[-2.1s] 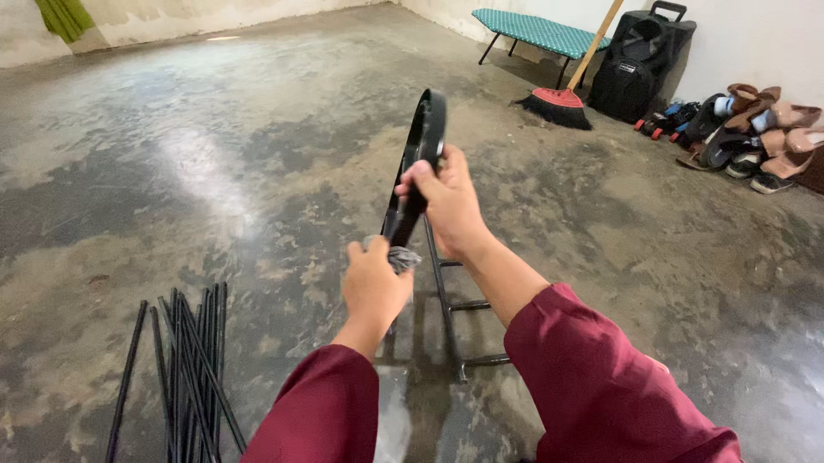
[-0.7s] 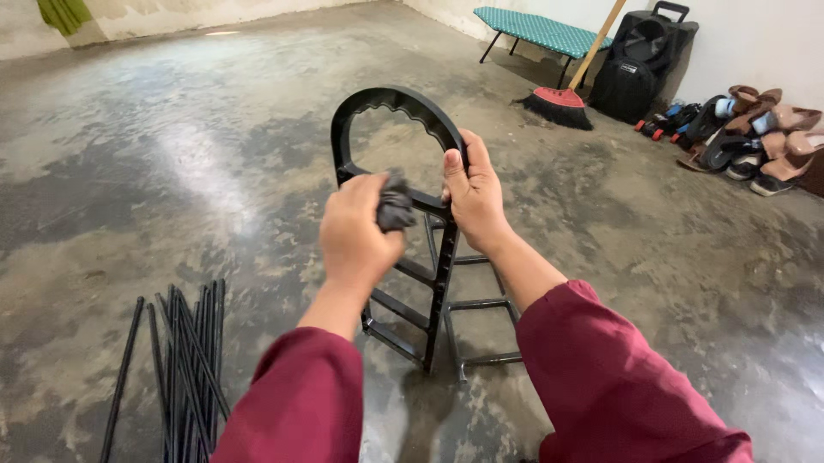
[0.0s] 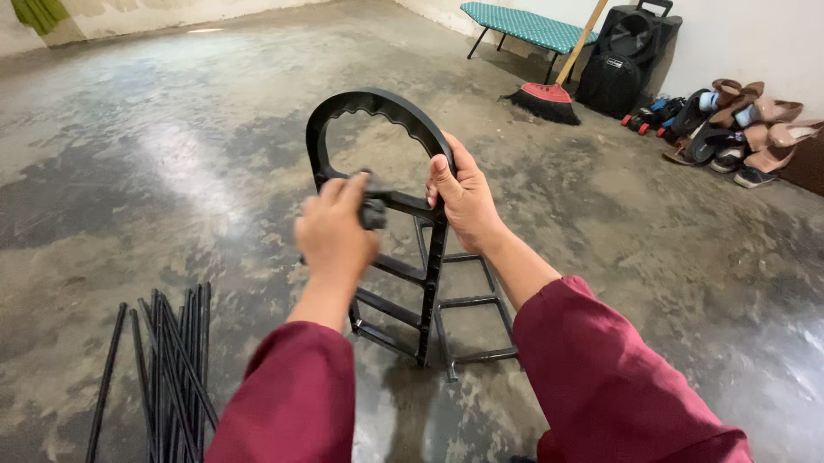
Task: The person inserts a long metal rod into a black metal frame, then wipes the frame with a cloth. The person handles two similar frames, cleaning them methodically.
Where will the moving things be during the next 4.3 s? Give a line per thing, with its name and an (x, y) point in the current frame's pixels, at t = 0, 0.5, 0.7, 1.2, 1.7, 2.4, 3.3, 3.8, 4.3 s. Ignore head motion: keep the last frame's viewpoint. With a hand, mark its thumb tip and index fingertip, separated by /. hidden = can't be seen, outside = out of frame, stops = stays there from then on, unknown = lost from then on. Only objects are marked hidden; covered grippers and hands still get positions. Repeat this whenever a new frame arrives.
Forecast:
crumpled gray cloth: (369, 208) (379, 207) (369, 201) (380, 211) (415, 220) (391, 215) (405, 219) (314, 225) (279, 219)
left hand: (362, 224)/(364, 177) (368, 226)/(376, 182) (362, 218)/(364, 180) (372, 232)/(377, 185) (404, 241)/(414, 192) (388, 226)/(385, 185) (394, 234)/(404, 189) (308, 236)/(313, 198) (292, 233)/(272, 198)
right hand: (436, 158)/(428, 131) (433, 160)/(427, 133) (431, 161)/(424, 135) (433, 158)/(428, 133) (431, 157)/(430, 135) (431, 162)/(424, 137) (431, 161)/(428, 138) (435, 157)/(434, 156) (417, 162)/(418, 159)

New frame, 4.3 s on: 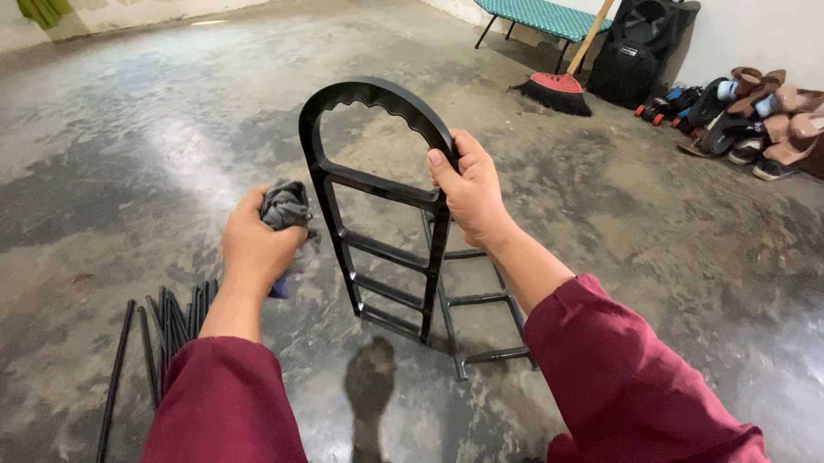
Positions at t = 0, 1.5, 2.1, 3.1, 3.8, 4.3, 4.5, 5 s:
black ladder-like frame with arched handle: (381, 221) (356, 245) (370, 269) stops
black ladder-like frame with arched handle: (474, 280) (474, 280) (474, 280) (474, 280) (472, 272) (467, 268) (469, 265) (435, 227)
crumpled gray cloth: (286, 212) (267, 300) (361, 297) (414, 294) (436, 309) (431, 311) (429, 308) (411, 285)
left hand: (299, 227)/(279, 190) (277, 302)/(260, 272) (355, 308)/(358, 283) (406, 304)/(410, 279) (427, 320)/(432, 294) (424, 323)/(427, 296) (421, 321)/(425, 293) (406, 297)/(406, 269)
right hand: (429, 154)/(429, 150) (393, 281)/(385, 263) (413, 341)/(403, 329) (475, 328)/(474, 304) (516, 351)/(513, 333) (511, 333)/(519, 315) (503, 306)/(517, 304) (484, 272)/(493, 270)

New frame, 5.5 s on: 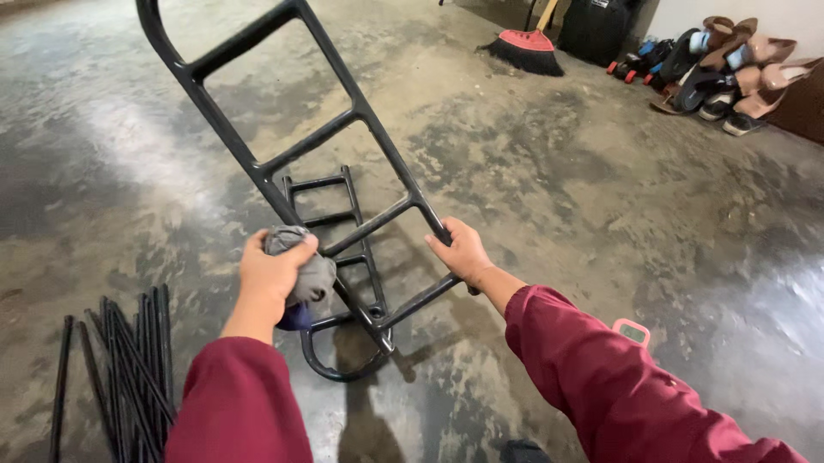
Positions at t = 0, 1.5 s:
black ladder-like frame with arched handle: (315, 161) (422, 194)
crumpled gray cloth: (301, 266) (375, 289)
left hand: (312, 236)/(276, 229) (383, 275)/(368, 247)
right hand: (427, 238)/(437, 235) (483, 174)/(491, 183)

